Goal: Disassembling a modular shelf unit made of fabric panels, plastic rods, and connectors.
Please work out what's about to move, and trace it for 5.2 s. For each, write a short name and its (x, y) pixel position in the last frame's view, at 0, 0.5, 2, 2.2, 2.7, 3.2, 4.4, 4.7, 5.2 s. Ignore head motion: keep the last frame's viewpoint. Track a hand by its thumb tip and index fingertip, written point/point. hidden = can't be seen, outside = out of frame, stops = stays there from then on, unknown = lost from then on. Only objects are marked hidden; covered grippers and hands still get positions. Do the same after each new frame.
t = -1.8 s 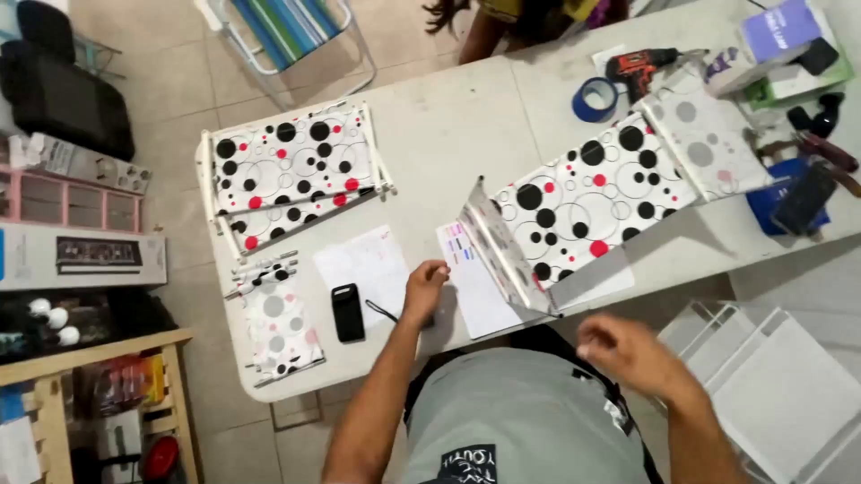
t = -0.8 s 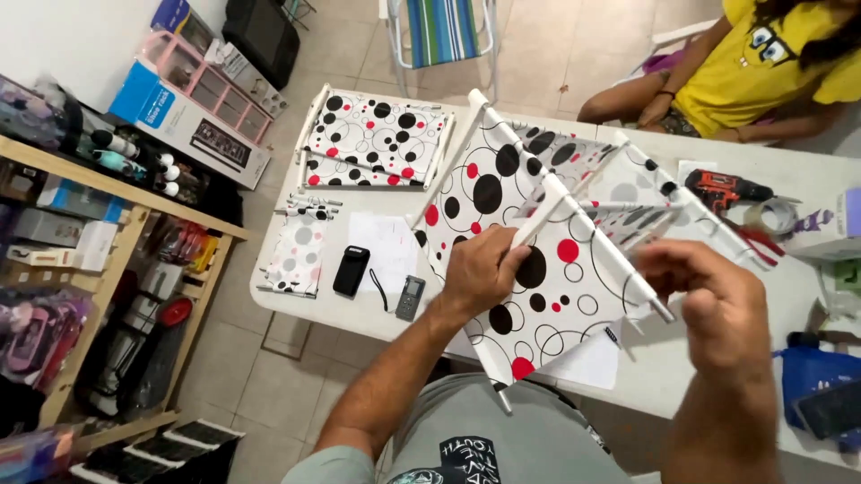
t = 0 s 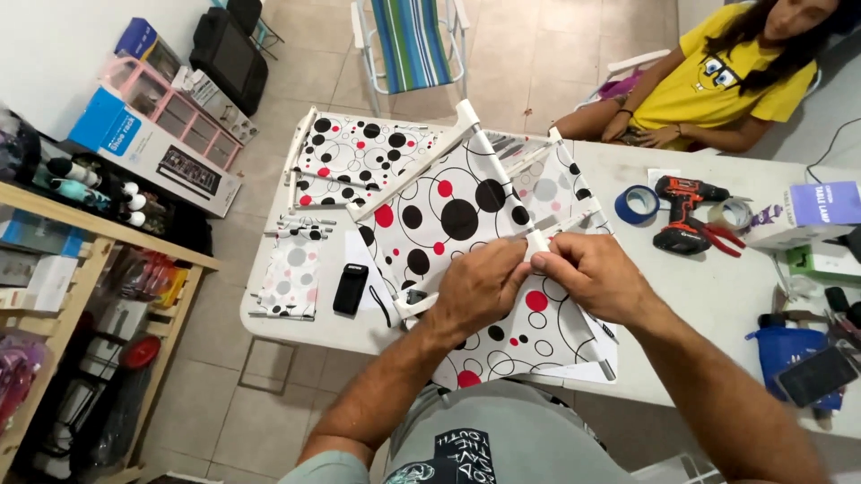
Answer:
polka-dot fabric shelf unit: (484, 235) (489, 235) (506, 220) (506, 218) (513, 209) (533, 232) (516, 217) (535, 211) (541, 205)
left hand: (536, 266)/(530, 258) (534, 267)/(530, 259) (548, 249)/(546, 241) (548, 244)/(546, 237) (496, 183)/(492, 204) (527, 269)/(527, 224) (543, 384)/(512, 351) (545, 381)/(518, 363) (537, 388)/(516, 378)
right hand: (533, 256)/(555, 275) (540, 260)/(557, 279) (559, 244)/(560, 267) (557, 244)/(561, 263) (658, 245)/(599, 213) (628, 321)/(608, 300) (561, 361)/(577, 355) (561, 364)/(576, 375) (572, 386)/(580, 390)

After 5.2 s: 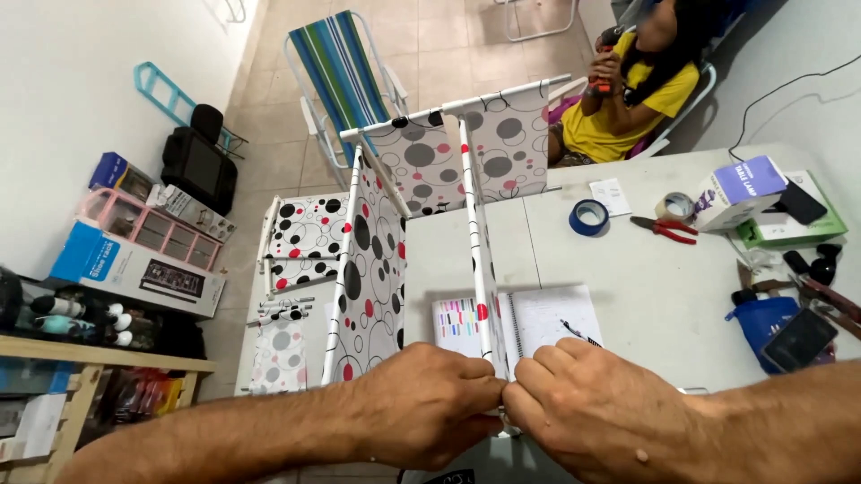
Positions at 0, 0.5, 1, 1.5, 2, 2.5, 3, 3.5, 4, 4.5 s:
polka-dot fabric shelf unit: (444, 255) (456, 261) (461, 267) (475, 277) (513, 300) (527, 344) (497, 349) (514, 307) (517, 238) (528, 278)
small polka-dot fabric panel: hidden hidden hidden hidden hidden (597, 321) (569, 308) (561, 266) (613, 183) (642, 246)
left hand: (496, 420)/(476, 415) (495, 393)/(463, 393) (510, 429)/(475, 404) (531, 442)/(500, 424) (570, 428)/(537, 420) (466, 323)/(452, 325) (447, 298)/(452, 283) (555, 392)/(529, 381) (507, 283)/(506, 273) (564, 327)/(535, 333)
right hand: (532, 410)/(543, 413) (483, 398)/(511, 389) (522, 399)/(532, 408) (536, 423)/(557, 431) (576, 414)/(595, 419) (713, 428)/(712, 364) (626, 387)/(628, 419) (569, 343)/(576, 359) (589, 365)/(604, 345) (587, 333)/(598, 321)

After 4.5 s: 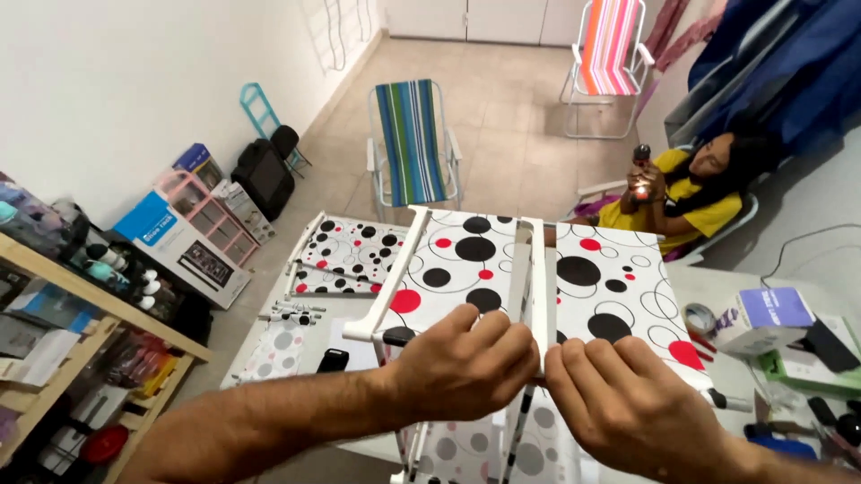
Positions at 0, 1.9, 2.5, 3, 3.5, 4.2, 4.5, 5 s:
polka-dot fabric shelf unit: (511, 302) (520, 304) (475, 353) (452, 378) (460, 376) (456, 362) (451, 355) (490, 376)
small polka-dot fabric panel: (619, 296) (629, 310) (544, 376) (550, 401) (685, 443) (619, 431) (656, 431) (669, 440)
short gray rod: hidden hidden hidden hidden outside (493, 437) (475, 414) outside
short gray rod: hidden hidden hidden hidden (503, 296) (497, 264) (473, 252) (530, 280)
left hand: (532, 353)/(507, 357) (545, 390)/(514, 402) unknown
right hand: (553, 365)/(567, 360) (571, 402)/(601, 422) (571, 476)/(574, 451) (574, 408)/(611, 438) (745, 465)/outside (645, 447)/(648, 472) (670, 446)/(663, 454) (686, 456)/(679, 460)

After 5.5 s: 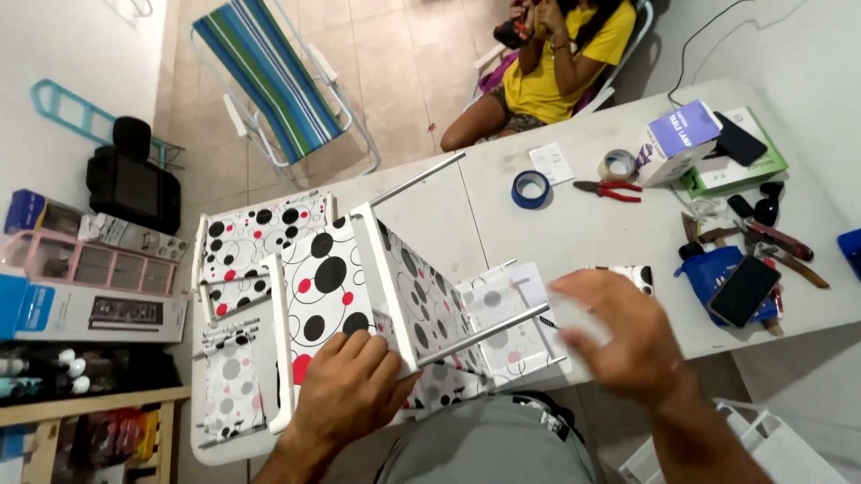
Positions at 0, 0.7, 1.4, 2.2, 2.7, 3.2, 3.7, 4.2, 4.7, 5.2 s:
polka-dot fabric shelf unit: (383, 302) (387, 296) (360, 301) (326, 312) (318, 304) (358, 315) (422, 346) (417, 372) (349, 285) (368, 306)
short gray rod: (484, 333) (538, 355) (535, 366) (510, 387) (529, 390) (595, 317) (511, 249) (431, 290) (489, 387) (574, 314)
short gray rod: (417, 179) (447, 200) (401, 193) (387, 191) (389, 170) (352, 188) (458, 261) (480, 326) (502, 392) (577, 325)
left hand: (420, 371)/(387, 372) (445, 375)/(420, 381) (445, 422)/(425, 385) (435, 435)/(419, 397) (439, 452)/(428, 408) (460, 438)/(429, 402) (504, 462)/(505, 423) (432, 310)/(418, 288) (452, 420)/(409, 415) (398, 341)/(358, 348)
right hand: (559, 334)/(554, 290) (448, 376)/(479, 383) (462, 392)/(476, 401) (449, 422)/(468, 379) (473, 424)/(515, 405) (585, 301)/(573, 296) (495, 235)/(486, 229) (448, 276)/(459, 267) (482, 401)/(492, 394) (574, 325)/(566, 306)

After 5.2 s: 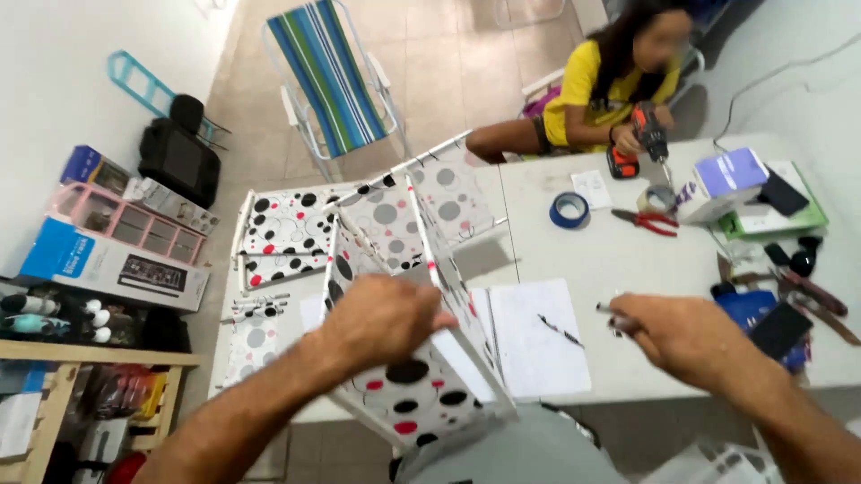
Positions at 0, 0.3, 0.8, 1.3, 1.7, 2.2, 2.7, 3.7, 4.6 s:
polka-dot fabric shelf unit: (417, 289) (447, 311) (470, 245) (492, 234) (492, 234) (492, 234) (492, 234) (528, 210) (523, 269)
short gray rod: (632, 316) (634, 380) (562, 388) (399, 376) (311, 364) (243, 355) (296, 337) stops
short gray rod: (635, 327) (638, 382) (565, 391) (405, 374) (316, 363) (247, 354) (301, 336) stops
left hand: (457, 321)/(415, 323) (467, 188)/(439, 203) (488, 194)/(493, 153) (414, 398)/(416, 404) (304, 383)/(309, 390) (261, 380)/(255, 366) (383, 261)/(381, 240) (477, 369)/(480, 360) (391, 345)/(393, 324)
right hand: (619, 333)/(611, 315) (618, 383)/(623, 397) (557, 398)/(565, 405) (395, 360)/(392, 362) (443, 399)/(444, 395) outside (621, 302)/(621, 299) (577, 277)/(578, 260) (583, 330)/(571, 315)

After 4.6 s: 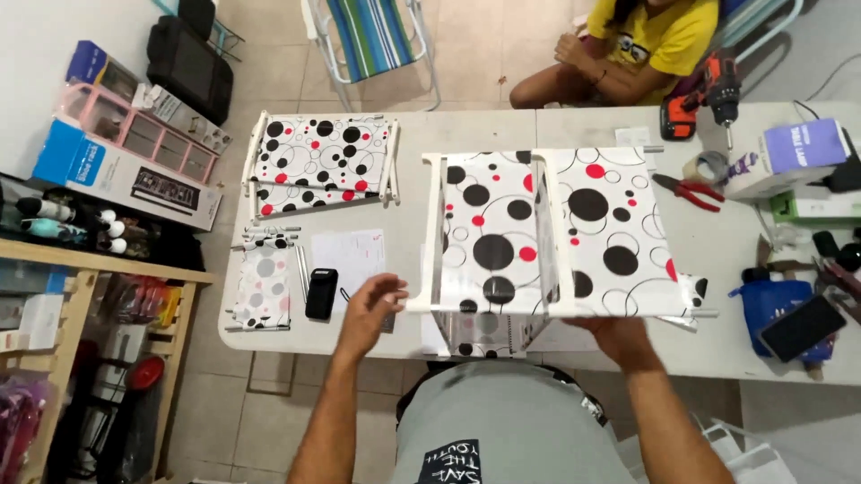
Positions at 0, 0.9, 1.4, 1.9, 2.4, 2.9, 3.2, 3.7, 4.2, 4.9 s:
polka-dot fabric shelf unit: (538, 235) (534, 325) (427, 309) (428, 292) (464, 292) (452, 281) (459, 279) (453, 314) (459, 328) (437, 335)
small polka-dot fabric panel: (612, 231) (625, 345) (734, 336) (685, 311) (680, 328) stops
short gray rod: hidden hidden (566, 216) (566, 203) (603, 216) (576, 196) (581, 193) (577, 209) (624, 233) (694, 221)
left hand: (393, 297)/(397, 276) (453, 296)/(446, 267) (379, 296)/(381, 280) (385, 278)/(388, 260) (417, 277)/(414, 248) (397, 263)/(401, 238) (402, 260)/(406, 237) (525, 219)/(507, 187) (564, 231)/(534, 246) (513, 232)/(489, 248)
right hand: (590, 306)/(580, 289) (655, 341)/(680, 372) (753, 334)/(750, 340) (706, 313)/(729, 322) (666, 229)/(673, 210) (521, 209)/(520, 189) (523, 208)/(551, 205) (530, 207)/(540, 234) (562, 233)/(577, 236) (669, 223)/(688, 237)

